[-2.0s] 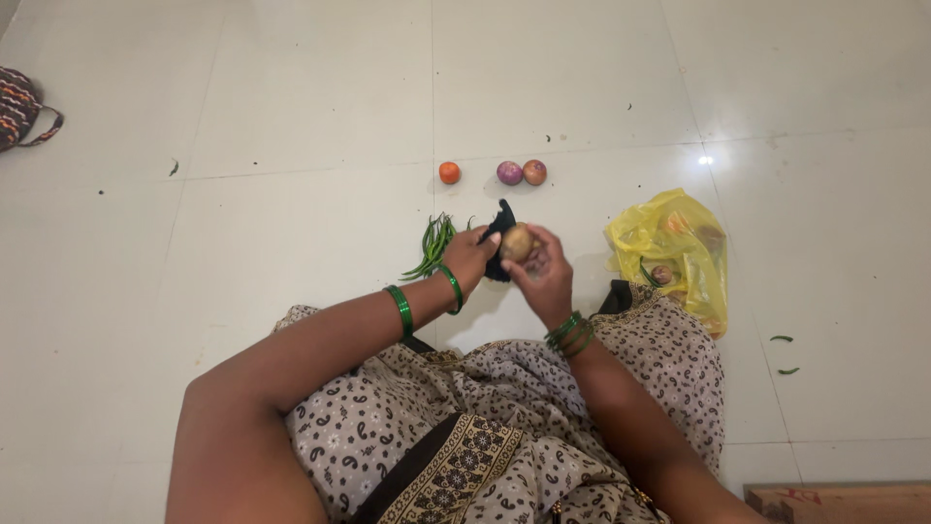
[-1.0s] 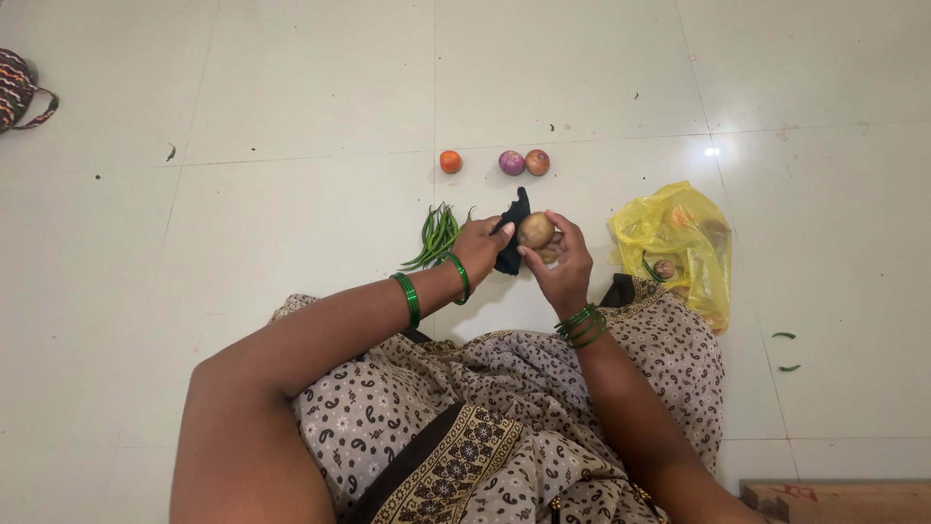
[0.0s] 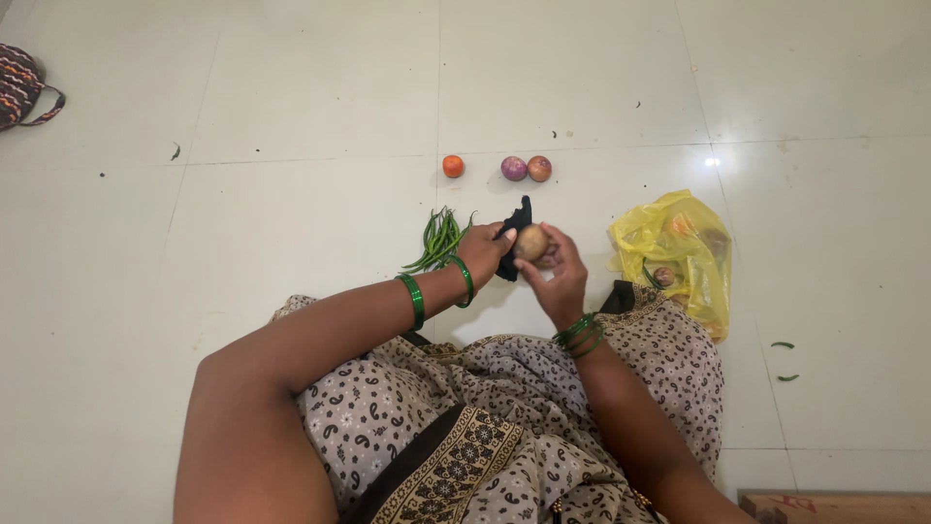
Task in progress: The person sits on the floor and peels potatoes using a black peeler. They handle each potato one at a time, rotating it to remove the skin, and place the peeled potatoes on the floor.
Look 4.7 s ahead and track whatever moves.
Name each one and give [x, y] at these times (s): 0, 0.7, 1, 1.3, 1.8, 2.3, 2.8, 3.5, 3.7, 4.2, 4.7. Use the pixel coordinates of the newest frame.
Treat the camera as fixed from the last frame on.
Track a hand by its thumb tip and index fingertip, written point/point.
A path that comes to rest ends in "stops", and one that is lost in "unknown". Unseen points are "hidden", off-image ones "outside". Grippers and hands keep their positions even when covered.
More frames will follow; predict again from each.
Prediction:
black cloth: [516, 226] [517, 225] [518, 227] [519, 227] [519, 227] [519, 226] [524, 225] [550, 231] [545, 230] [536, 227] [533, 227]
brown potato: [531, 243] [523, 251] [531, 247] [534, 244] [532, 245] [527, 251] [527, 254] [551, 247] [546, 248] [543, 243] [534, 254]
left hand: [514, 230]/[521, 234] [511, 235]/[515, 242] [515, 233]/[519, 236] [514, 233]/[521, 236] [516, 234]/[523, 235] [522, 235]/[523, 237] [520, 228]/[523, 239] [541, 252]/[547, 224] [537, 249]/[541, 221] [532, 242]/[535, 225] [530, 238]/[533, 222]
right hand: [516, 262]/[543, 222] [511, 272]/[535, 232] [516, 266]/[542, 227] [519, 264]/[546, 225] [518, 264]/[545, 226] [511, 274]/[544, 229] [522, 275]/[537, 233] [538, 256]/[556, 234] [529, 263]/[551, 231] [539, 258]/[557, 229] [524, 269]/[540, 234]

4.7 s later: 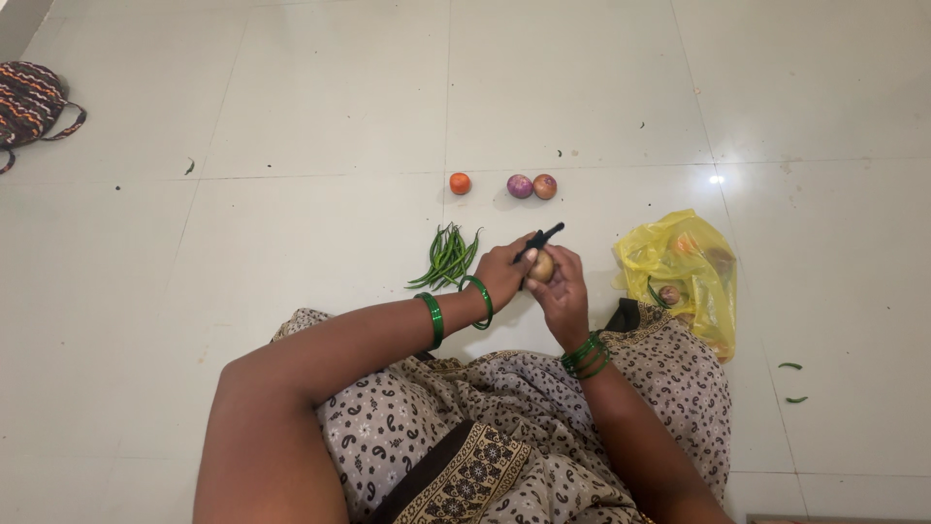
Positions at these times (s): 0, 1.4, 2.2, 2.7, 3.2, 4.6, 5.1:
black cloth: [538, 240] [538, 239] [544, 246] [583, 229] [553, 231] stops
brown potato: [540, 266] [549, 261] [553, 258] [555, 253] [557, 249] [551, 253] [553, 256]
left hand: [536, 251]/[539, 235] [534, 250]/[537, 236] [543, 264]/[540, 241] [568, 260]/[577, 217] [555, 239]/[550, 216] [544, 249]/[540, 224] [541, 255]/[542, 224]
right hand: [530, 281]/[546, 247] [566, 265]/[556, 248] [543, 270]/[557, 238] [578, 251]/[580, 233] [556, 260]/[558, 234] [554, 259]/[553, 241] [560, 261]/[554, 242]

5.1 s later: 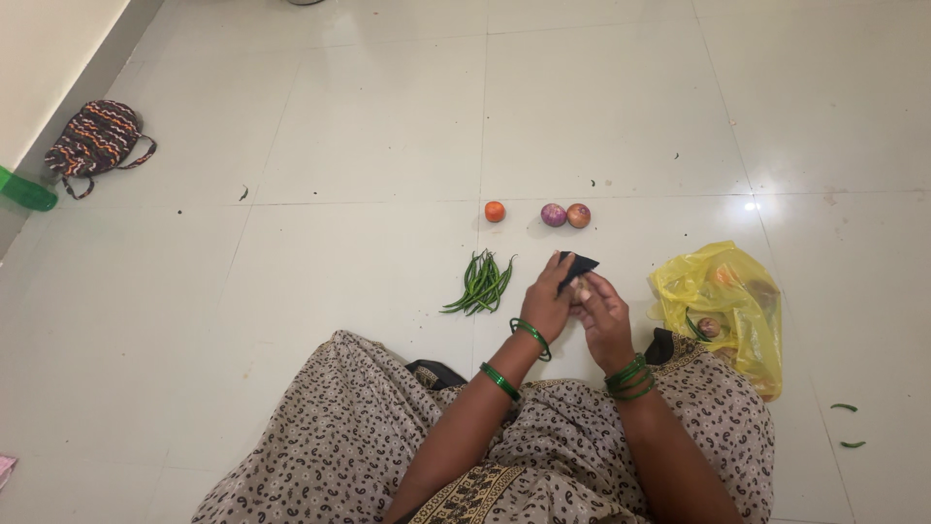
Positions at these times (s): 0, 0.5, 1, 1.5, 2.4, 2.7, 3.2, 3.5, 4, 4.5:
black cloth: [577, 266] [581, 268] [588, 275] [576, 270] [576, 270] [589, 275] [563, 267] [580, 269] [565, 267] [544, 263]
brown potato: [582, 287] [584, 284] [582, 285] [579, 286] [583, 283] [577, 286] [567, 290] [584, 285] [569, 287] [563, 291]
left hand: [570, 286]/[571, 255] [575, 284]/[572, 262] [584, 294]/[581, 268] [573, 284]/[568, 261] [571, 286]/[571, 269] [583, 289]/[581, 268] [560, 278]/[558, 259] [574, 288]/[572, 261] [567, 279]/[557, 256] [558, 277]/[550, 265]
right hand: [589, 292]/[583, 272] [602, 282]/[592, 273] [597, 283]/[599, 265] [576, 297]/[583, 272] [601, 283]/[587, 276] [597, 285]/[594, 275] [571, 305]/[568, 279] [584, 292]/[588, 274] [565, 302]/[572, 272] [571, 296]/[561, 272]

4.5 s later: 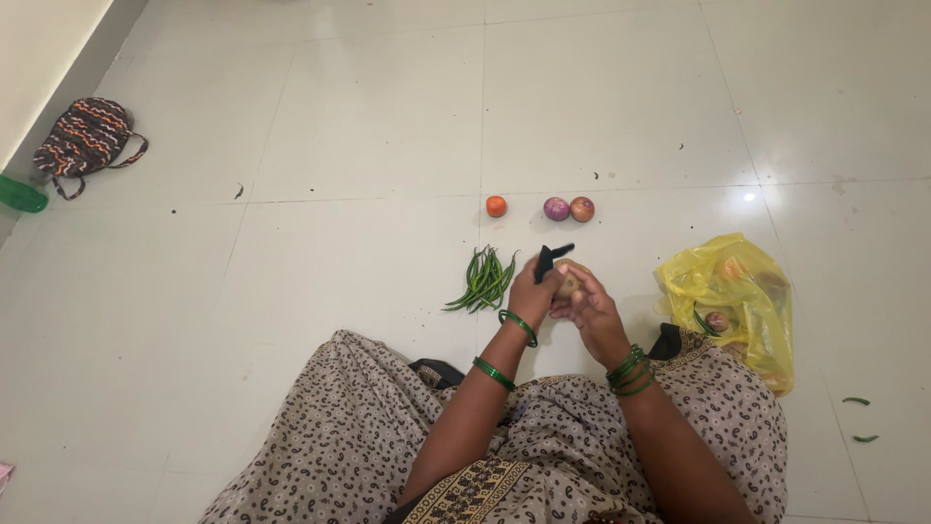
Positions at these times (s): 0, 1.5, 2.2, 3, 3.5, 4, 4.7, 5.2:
black cloth: [547, 259] [556, 259] [598, 271] [547, 254] [542, 248] [585, 261] [568, 263] [553, 257]
brown potato: [567, 287] [560, 298] [558, 296] [556, 295] [546, 303] hidden hidden [553, 303]
left hand: [561, 272]/[553, 260] [556, 262]/[557, 264] [596, 292]/[589, 258] [546, 255]/[546, 249] [537, 250]/[541, 243] [585, 271]/[580, 252] [568, 266]/[564, 251] [547, 255]/[552, 252]
right hand: [575, 291]/[565, 267] [553, 316]/[556, 273] [598, 284]/[589, 272] [558, 306]/[551, 278] [543, 323]/[541, 282] [599, 281]/[591, 271] [565, 301]/[566, 268] [558, 313]/[547, 281]

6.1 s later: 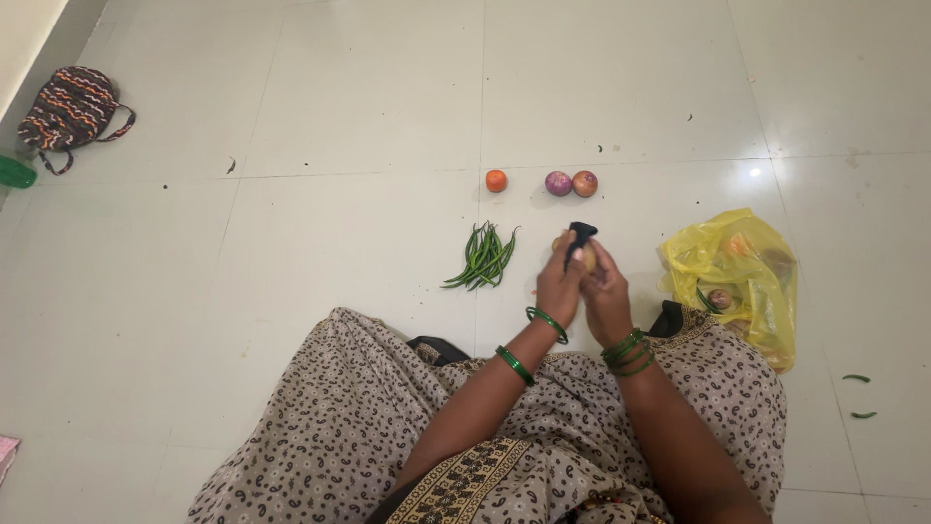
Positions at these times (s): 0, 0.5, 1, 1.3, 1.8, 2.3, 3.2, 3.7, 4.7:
black cloth: [579, 237] [579, 234] [549, 228] [552, 227] [590, 239] [569, 236] [565, 235] [584, 240] [541, 232]
brown potato: [586, 259] [584, 260] [552, 282] [557, 278] hidden hidden [573, 261] [565, 267] [547, 279]
left hand: [578, 254]/[569, 231] [578, 250]/[568, 229] [541, 234]/[549, 237] [546, 237]/[549, 241] [589, 258]/[585, 236] [570, 249]/[567, 228] [559, 246]/[569, 250] [586, 259]/[575, 233] [535, 233]/[538, 228]
right hand: [578, 273]/[587, 243] [575, 273]/[586, 239] [548, 301]/[544, 261] [553, 293]/[550, 258] [603, 259]/[587, 256] [572, 277]/[567, 252] [592, 261]/[578, 252] [585, 266]/[583, 250] [549, 293]/[543, 258]

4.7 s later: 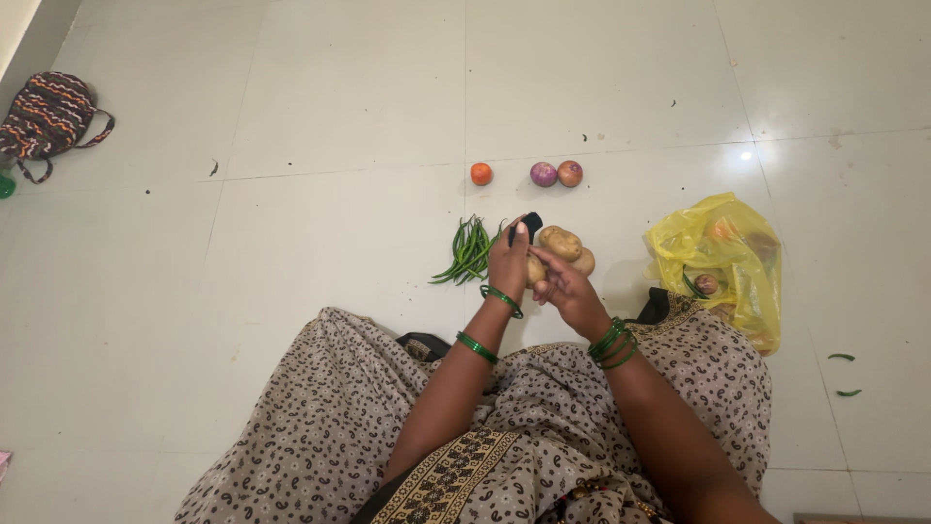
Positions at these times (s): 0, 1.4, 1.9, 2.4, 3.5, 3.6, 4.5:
black cloth: [528, 224] [542, 232] [563, 239] [562, 235] [589, 245] [583, 241] [535, 228]
brown potato: [535, 271] [551, 265] [571, 256] hidden hidden hidden [542, 267]
left hand: [522, 225]/[525, 220] [542, 234]/[541, 222] [562, 245]/[557, 231] [563, 244]/[554, 220] [587, 258]/[581, 233] [584, 254]/[575, 226] [533, 231]/[530, 215]
right hand: [537, 285]/[531, 250] [551, 273]/[543, 245] [588, 250]/[576, 244] [565, 259]/[563, 237] [600, 248]/[587, 241] [592, 251]/[580, 240] [539, 284]/[537, 251]

